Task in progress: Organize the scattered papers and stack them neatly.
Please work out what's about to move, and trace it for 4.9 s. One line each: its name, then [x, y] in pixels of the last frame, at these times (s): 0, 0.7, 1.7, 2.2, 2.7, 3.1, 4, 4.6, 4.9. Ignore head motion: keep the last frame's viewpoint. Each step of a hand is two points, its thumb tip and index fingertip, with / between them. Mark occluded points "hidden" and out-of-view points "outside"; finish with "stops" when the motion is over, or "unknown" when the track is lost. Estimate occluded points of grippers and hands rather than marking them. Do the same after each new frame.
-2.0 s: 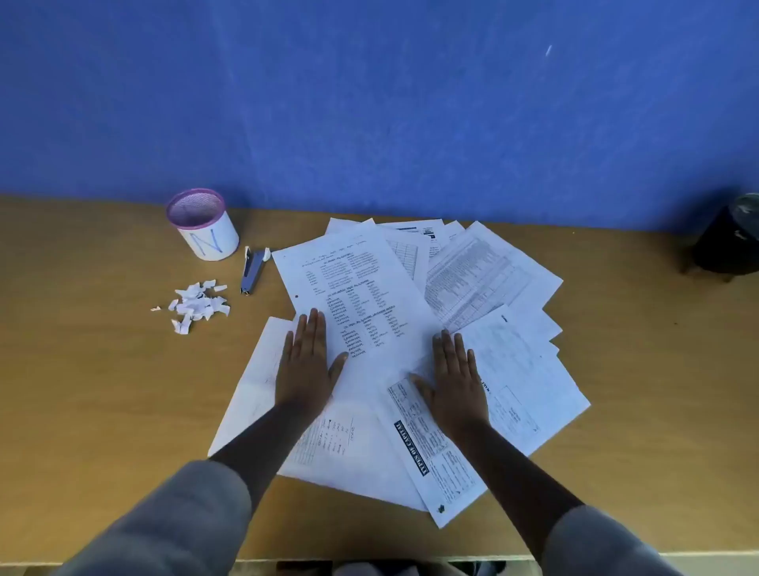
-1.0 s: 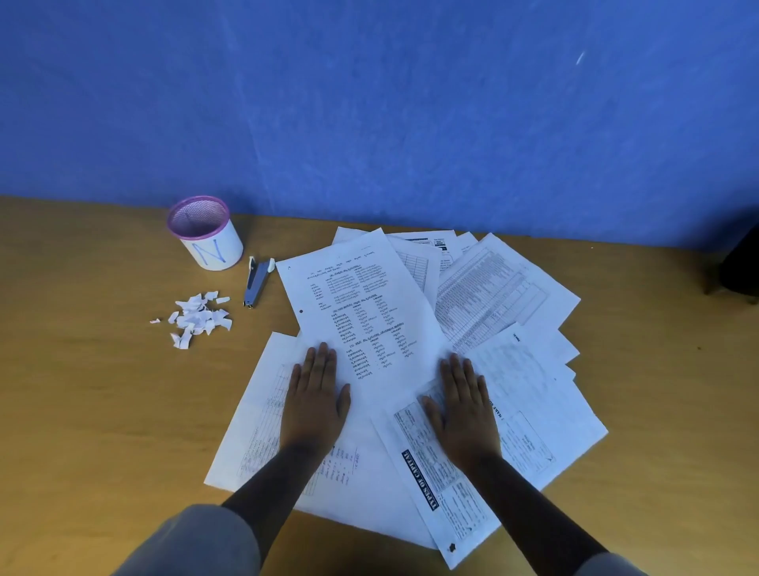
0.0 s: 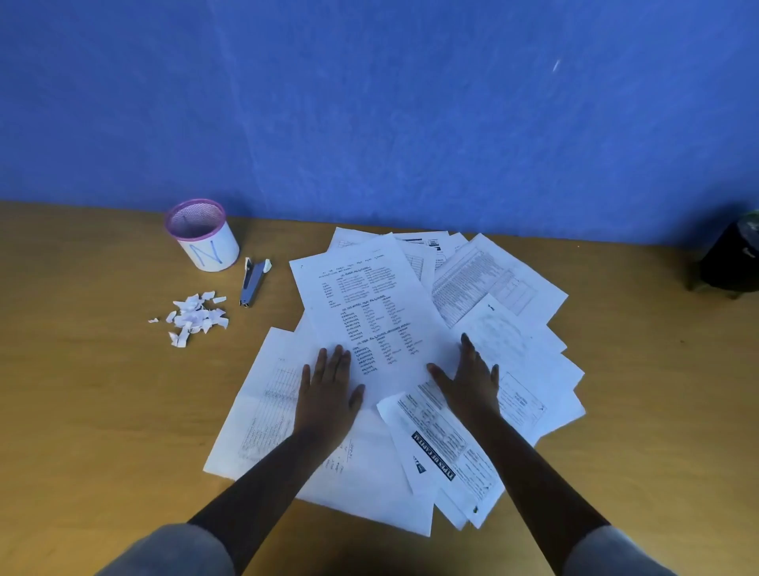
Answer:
sheet with printed word lists: [374, 316] [368, 321] [354, 336] [355, 335] [382, 308] [370, 306] [382, 338] [453, 366] [469, 364]
left hand: [361, 384]/[346, 349] [333, 389]/[296, 353] [327, 388]/[304, 378] [315, 382]/[305, 373] [310, 339]/[293, 331] [314, 318]/[293, 319] [330, 363]/[331, 359] [403, 368]/[406, 364] [427, 367]/[420, 365]
right hand: [430, 362]/[466, 333] [425, 367]/[440, 341] [416, 384]/[436, 338] [411, 349]/[431, 343] [435, 340]/[440, 346] [422, 327]/[424, 338] [467, 350]/[490, 343] [492, 348]/[523, 337] [497, 374]/[528, 355]

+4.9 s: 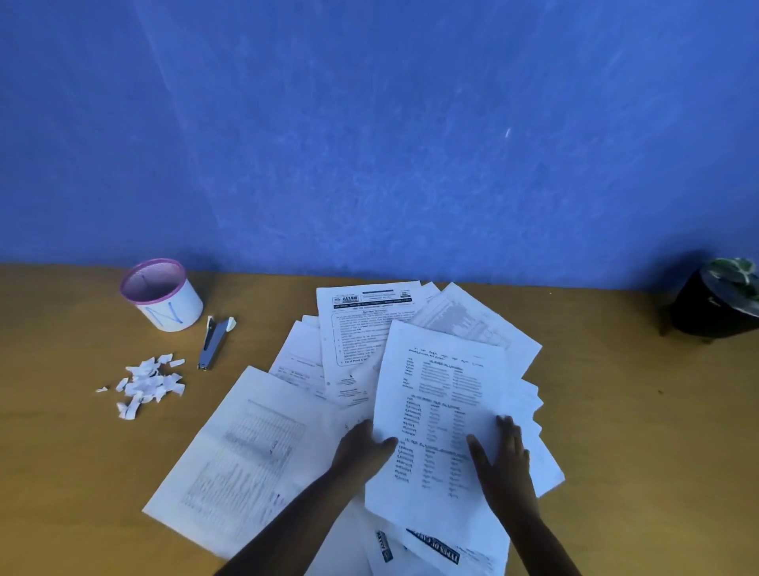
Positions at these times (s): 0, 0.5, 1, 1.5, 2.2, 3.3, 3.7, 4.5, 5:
sheet with printed word lists: [440, 428] [435, 412] [421, 376] [424, 304] [416, 329] [528, 423] stops
sheet with long printed table: [468, 323] [468, 323] [468, 323] [468, 323] [468, 323] [468, 323] [423, 367] [422, 383] [377, 356]
sheet with black title bar: [474, 534] [456, 513] [422, 481] [410, 391] hidden hidden hidden hidden hidden
left hand: [394, 435]/[388, 432] [397, 407]/[385, 408] [381, 389]/[379, 373] [371, 352]/[364, 324] [368, 365]/[362, 348] [367, 433]/[346, 394] [382, 372]/[350, 332] [391, 405]/[355, 377] [330, 379]/[319, 373]
right hand: [470, 439]/[502, 415] [465, 422]/[494, 402] [490, 406]/[513, 390] [485, 352]/[480, 345] [473, 381]/[470, 368] [584, 465]/[599, 452] [543, 441]/[569, 440] [545, 445]/[566, 440] [545, 440]/[567, 429]

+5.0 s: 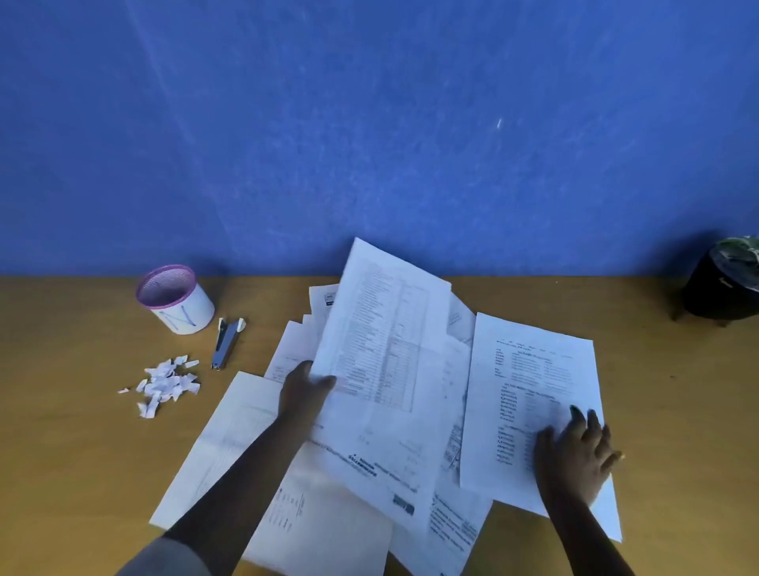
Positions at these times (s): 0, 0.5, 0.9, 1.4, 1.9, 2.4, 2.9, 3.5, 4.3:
sheet with long printed table: [382, 350] [337, 398] [321, 430] [292, 440] [297, 439] [279, 425] [266, 305] [288, 375] [431, 366]
Allen mathematics sheet: [385, 463] [365, 533] [365, 563] outside outside outside outside hidden hidden
large faintly printed sheet: [267, 481] [267, 481] [232, 501] [208, 474] [237, 477] [199, 413] [150, 323] hidden hidden
left hand: [334, 373]/[323, 369] [316, 449]/[298, 434] [275, 481]/[262, 464] [218, 483]/[177, 494] [224, 450]/[194, 446] [267, 444]/[254, 441] [211, 368]/[206, 343] [243, 385]/[231, 356] [296, 398]/[290, 395]
right hand: [552, 429]/[574, 417] [434, 363]/[415, 382] [398, 399]/[403, 376] [358, 426]/[382, 391] [371, 404]/[382, 390] [352, 397]/[356, 392] [348, 330]/[343, 314] [386, 356]/[371, 322] [499, 371]/[498, 352]

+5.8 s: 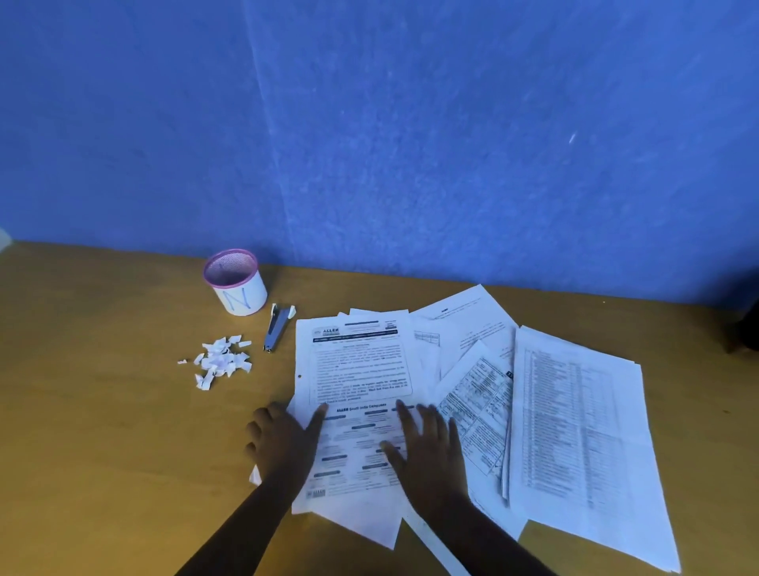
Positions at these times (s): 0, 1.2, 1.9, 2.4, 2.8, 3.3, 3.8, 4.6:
Allen instruction cover sheet: [359, 404] [378, 408] [390, 407] [391, 414] [382, 415] [382, 315] [401, 339] [376, 396]
sheet with boxed text: [472, 439] [443, 503] [433, 515] [438, 513] [427, 514] hidden hidden hidden
left hand: [323, 407]/[278, 414] [337, 420]/[304, 385] [358, 411]/[323, 396] [358, 401]/[337, 401] [343, 412]/[341, 394] [338, 360]/[339, 334] [352, 356]/[348, 331] [310, 399]/[311, 398]
right hand: [392, 425]/[406, 421] [428, 391]/[455, 357] [425, 406]/[456, 375] [424, 416]/[454, 375] [425, 419]/[453, 378] [468, 350]/[466, 330] [467, 379]/[462, 331] [450, 392]/[444, 372]

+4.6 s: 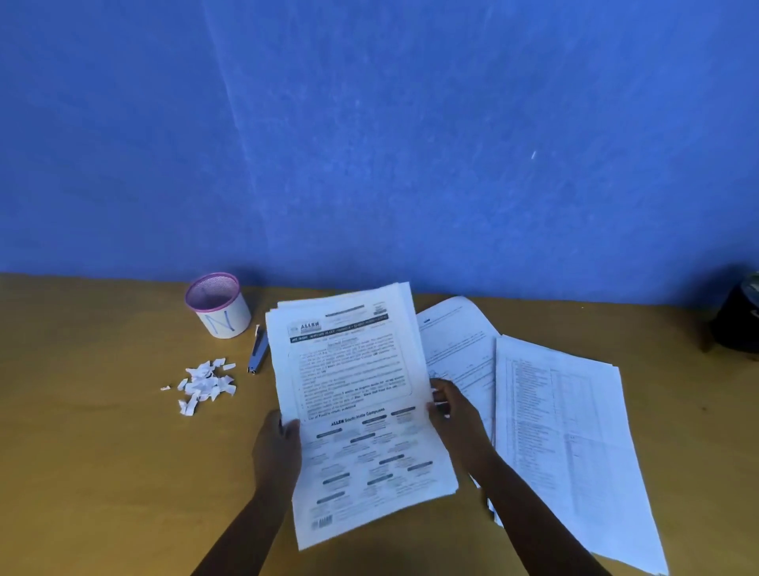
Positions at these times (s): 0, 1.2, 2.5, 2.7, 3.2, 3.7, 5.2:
Allen instruction cover sheet: [359, 413] [346, 450] hidden hidden hidden hidden hidden
sheet with physics diagrams: [460, 354] [401, 377] [347, 397] [378, 388] [461, 380] [596, 445] [476, 458]
left hand: [292, 420]/[294, 419] [286, 457]/[259, 441] [299, 406]/[297, 382] [321, 406]/[315, 377] [381, 398]/[363, 366] [509, 428]/[502, 413] [407, 426]/[387, 422]
right hand: [431, 405]/[425, 385] [396, 402]/[396, 391] [418, 395]/[422, 372] [438, 410]/[441, 395] [493, 409]/[504, 379] [625, 465]/[620, 427] [475, 458]/[505, 418]

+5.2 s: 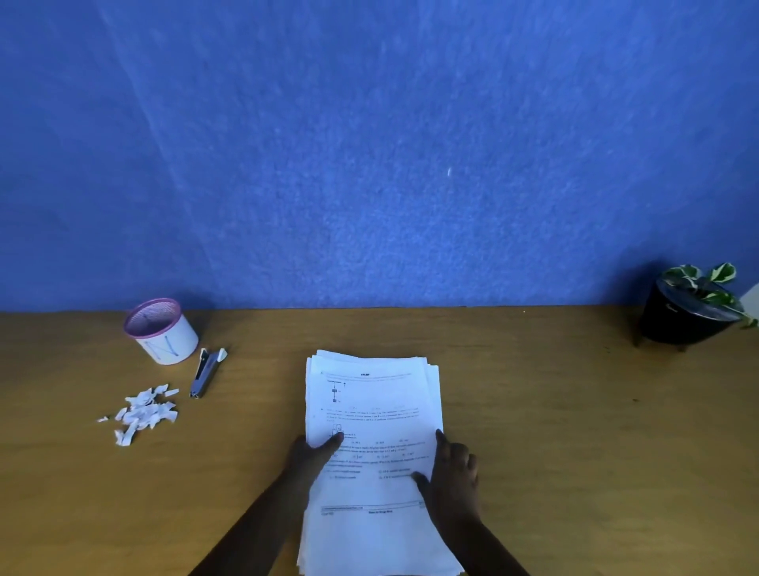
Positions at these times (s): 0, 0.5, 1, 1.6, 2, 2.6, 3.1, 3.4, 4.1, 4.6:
sheet with physics diagrams: [374, 457] [378, 456] [348, 448] [369, 376] [375, 393] [375, 403] [376, 402] [378, 399] [385, 403] [360, 407]
left hand: [347, 437]/[330, 436] [351, 439]/[345, 432] [308, 458]/[308, 444] [317, 389]/[314, 350] [333, 402]/[340, 360] [320, 390]/[330, 334] [329, 376]/[341, 338] [329, 365]/[341, 353] [348, 414]/[340, 388] [329, 413]/[320, 397]
right hand: [414, 465]/[444, 422] [415, 464]/[439, 422] [417, 449]/[436, 418] [433, 374]/[439, 350] [428, 378]/[426, 347] [452, 383]/[431, 344] [442, 380]/[427, 355] [443, 378]/[425, 357] [417, 428]/[420, 394] [396, 427]/[394, 411]

